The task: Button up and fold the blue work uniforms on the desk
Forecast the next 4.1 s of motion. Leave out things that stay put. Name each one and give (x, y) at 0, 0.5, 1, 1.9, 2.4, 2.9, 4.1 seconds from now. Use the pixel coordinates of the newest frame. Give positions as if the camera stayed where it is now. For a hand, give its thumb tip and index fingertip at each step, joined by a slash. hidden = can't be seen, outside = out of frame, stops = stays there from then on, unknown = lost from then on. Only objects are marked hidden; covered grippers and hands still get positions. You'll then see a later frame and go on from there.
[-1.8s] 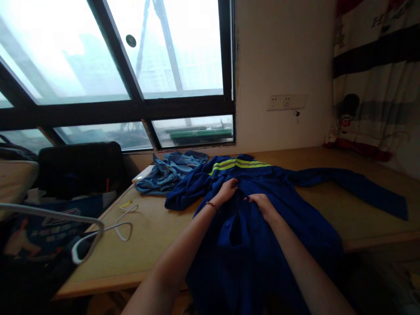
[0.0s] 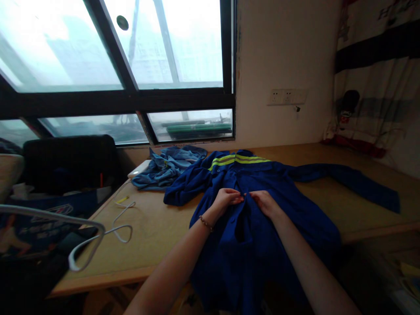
dark blue work jacket with yellow stripes: (249, 217) (250, 217) (249, 218) (248, 218) (249, 218) (250, 218) (246, 204)
left hand: (242, 196)/(240, 195) (241, 196)/(239, 195) (244, 196)/(241, 196) (240, 196)/(237, 193) (242, 197)/(238, 191) (241, 191)/(243, 187) (218, 269)/(222, 257)
right hand: (249, 196)/(247, 195) (250, 196)/(247, 195) (248, 197)/(246, 195) (248, 194)/(242, 191) (246, 196)/(239, 190) (247, 198)/(243, 195) (260, 204)/(258, 198)

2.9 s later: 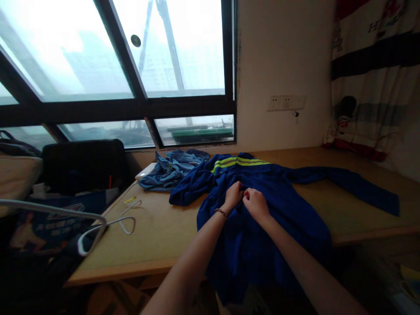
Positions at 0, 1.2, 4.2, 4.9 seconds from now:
dark blue work jacket with yellow stripes: (249, 217) (246, 204) (241, 189) (240, 192)
left hand: (242, 191)/(243, 188) (219, 262)/(222, 251) (239, 185)/(238, 187) (240, 186)/(238, 189)
right hand: (246, 198)/(243, 195) (259, 204)/(258, 199) unknown

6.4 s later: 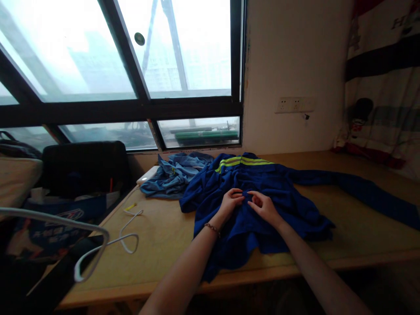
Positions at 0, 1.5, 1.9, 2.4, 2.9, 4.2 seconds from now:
left hand: (245, 199)/(242, 193) (251, 207)/(250, 207) (253, 210)/(252, 209) (251, 205)/(250, 204) (251, 205)/(250, 204) (249, 210)/(245, 203)
right hand: (249, 205)/(247, 196) (264, 199)/(259, 198) (259, 203)/(254, 204) (260, 204)/(255, 203) (261, 201)/(258, 205) (251, 211)/(254, 212)

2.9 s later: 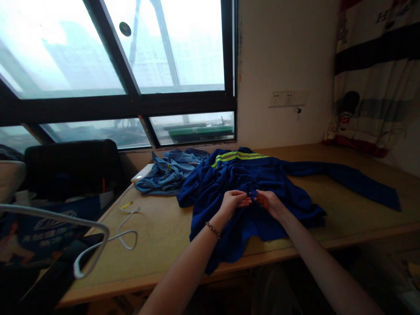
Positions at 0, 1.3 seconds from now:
right hand: (257, 191)/(254, 195) (247, 200)/(251, 202)

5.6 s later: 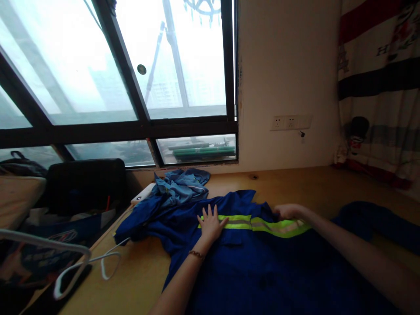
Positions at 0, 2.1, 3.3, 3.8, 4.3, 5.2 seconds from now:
dark blue work jacket with yellow stripes: (256, 258) (260, 265) (257, 257) (259, 259) (259, 257) (253, 268)
left hand: (227, 217)/(216, 205) (222, 211)/(227, 209) (209, 216)/(210, 212) (209, 215)/(205, 220) (208, 217)/(204, 221) (221, 205)/(224, 198)

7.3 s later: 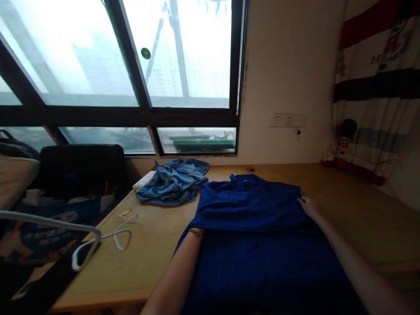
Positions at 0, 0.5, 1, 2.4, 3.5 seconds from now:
right hand: (298, 198)/(299, 202) (300, 197)/(302, 200) (250, 217)/(249, 204) (294, 186)/(297, 188) unknown

